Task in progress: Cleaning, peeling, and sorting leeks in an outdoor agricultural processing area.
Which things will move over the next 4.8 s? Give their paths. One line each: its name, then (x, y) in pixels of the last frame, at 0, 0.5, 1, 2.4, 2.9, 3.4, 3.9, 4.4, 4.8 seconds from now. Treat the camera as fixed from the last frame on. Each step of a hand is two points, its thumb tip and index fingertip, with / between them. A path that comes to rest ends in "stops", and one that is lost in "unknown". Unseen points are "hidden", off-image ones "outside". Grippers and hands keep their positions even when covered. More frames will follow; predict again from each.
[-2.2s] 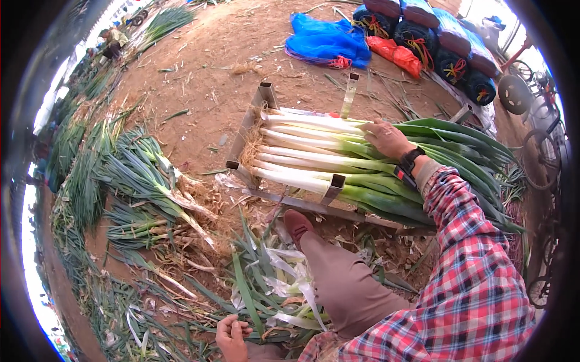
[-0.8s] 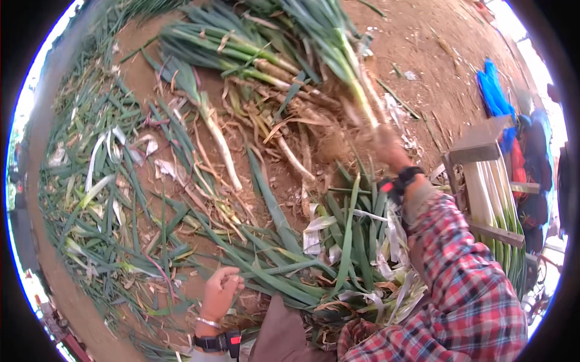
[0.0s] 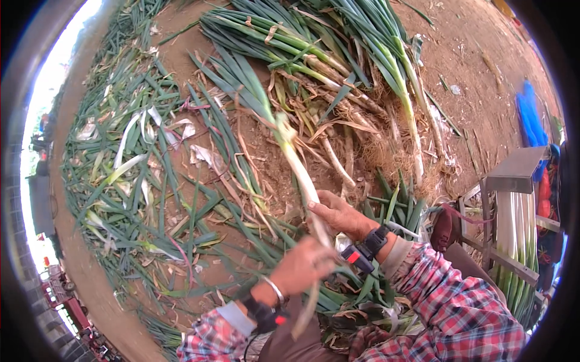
slender leek with curved white stalk: (285, 143) (263, 233) (267, 281) (223, 275) (229, 310) (263, 316) (193, 317) (107, 312) (132, 328)
left hand: (330, 265)/(331, 256) (237, 353)/(255, 326) outside outside unknown
right hand: (313, 204)/(311, 197) outside/(316, 356) outside (411, 337)/(419, 323) unknown

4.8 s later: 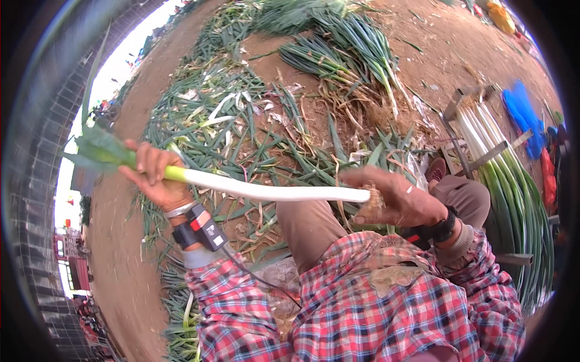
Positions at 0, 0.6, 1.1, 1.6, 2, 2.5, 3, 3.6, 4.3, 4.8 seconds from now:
slender leek with curved white stalk: (195, 177) (151, 299) hidden hidden hidden hidden hidden hidden hidden hidden
thick leek with fanned green leaves: hidden hidden hidden hidden hidden (331, 93) (337, 89) (346, 90) (296, 115) (308, 134)
bunch of unpeeled leeks: (328, 66) (328, 66) (328, 66) (328, 66) (335, 65) (324, 89) stops
left hand: (120, 165)/(130, 137) (107, 283)/(112, 272) (193, 254)/(196, 253) (281, 148)/(284, 150) (305, 147)/(307, 151) (320, 144)/(320, 149) (324, 153)/(326, 157) (322, 125)/(327, 129) (307, 127)/(306, 118) (301, 121)/(311, 116)
right hand: (366, 212)/(360, 190) (403, 173)/(408, 180) (394, 158)/(397, 159) (375, 105)/(383, 102) (365, 102)/(372, 95) (339, 132)/(342, 131) (337, 116)/(344, 115) (349, 126)/(349, 131) (340, 166)/(330, 151) (350, 163)/(345, 154)

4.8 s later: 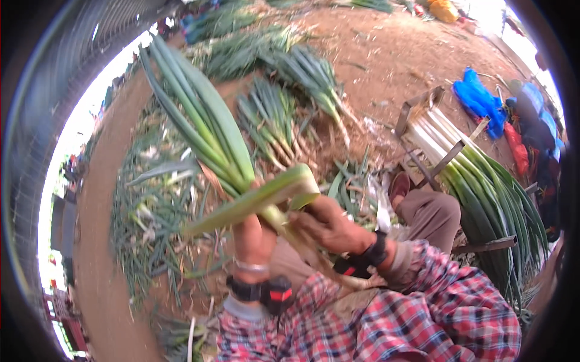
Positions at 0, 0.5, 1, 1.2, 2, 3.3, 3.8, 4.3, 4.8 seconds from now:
thick leek with fanned green leaves: (254, 197) (217, 219) (224, 203) (223, 197) (210, 180) (232, 234) (197, 241) (154, 244) (179, 260)
left hand: (245, 186)/(255, 177) (196, 205)/(214, 191) (216, 198)/(210, 188) (218, 193)/(209, 190) (192, 207)/(206, 195) (212, 215)/(220, 194) (145, 211)/(151, 203) (108, 232)/(117, 235) (124, 245)/(144, 236)
right hand: (297, 217)/(292, 209) (337, 245)/(327, 228) (298, 271)/(289, 249) (299, 258)/(298, 244) (307, 241)/(302, 213) (286, 217)/(286, 225) (335, 266)/(337, 245) (350, 254)/(342, 232) (276, 277)/(267, 263)

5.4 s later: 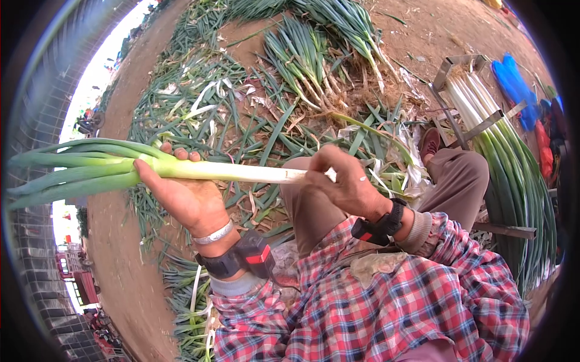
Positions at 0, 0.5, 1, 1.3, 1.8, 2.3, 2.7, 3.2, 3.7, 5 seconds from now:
thick leek with fanned green leaves: (186, 169) (231, 168) (255, 143) (244, 134) (231, 111) (250, 119) (251, 134) (255, 135) (267, 146) (171, 172)
long green leek leaf: hidden hidden (211, 56) (324, 73) (396, 125) stops
left hand: (137, 163)/(156, 147) (172, 149)/(183, 127) (242, 111)/(244, 89) (217, 106)/(217, 92) (167, 99)/(194, 80) (230, 85)/(221, 70) (234, 92)/(220, 79) (236, 92)/(225, 74) (247, 107)/(245, 92) (106, 142)/(111, 130)
right hand: (308, 183)/(310, 171) (312, 202)/(301, 181) (268, 163)/(252, 135) (334, 179)/(335, 167) (315, 178)/(307, 145) (306, 167)/(311, 154) (296, 173)/(302, 153) (292, 167)/(295, 153) (324, 172)/(327, 167) (285, 194)/(290, 185)

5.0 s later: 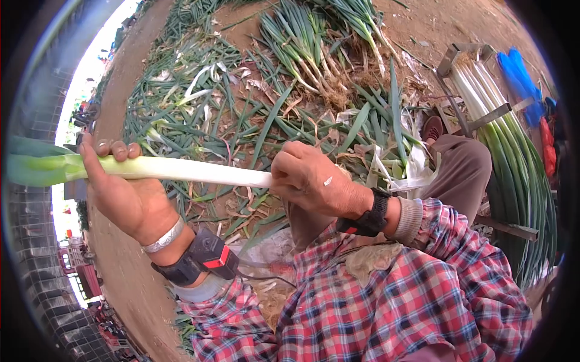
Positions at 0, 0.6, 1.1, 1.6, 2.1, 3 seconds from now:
thick leek with fanned green leaves: (154, 167) (158, 186) (166, 190) (166, 193) (181, 205) (190, 195)
left hand: (87, 143)/(93, 129) (85, 166)/(88, 158) (84, 179)/(97, 190) (87, 182)/(97, 186) (87, 206)/(89, 182) (93, 201)/(100, 188)
right hand: (278, 184)/(282, 175) (356, 194)/(360, 188) (320, 178)/(318, 168) (317, 180)/(319, 172) (352, 136)/(360, 134) (318, 164)/(326, 160)

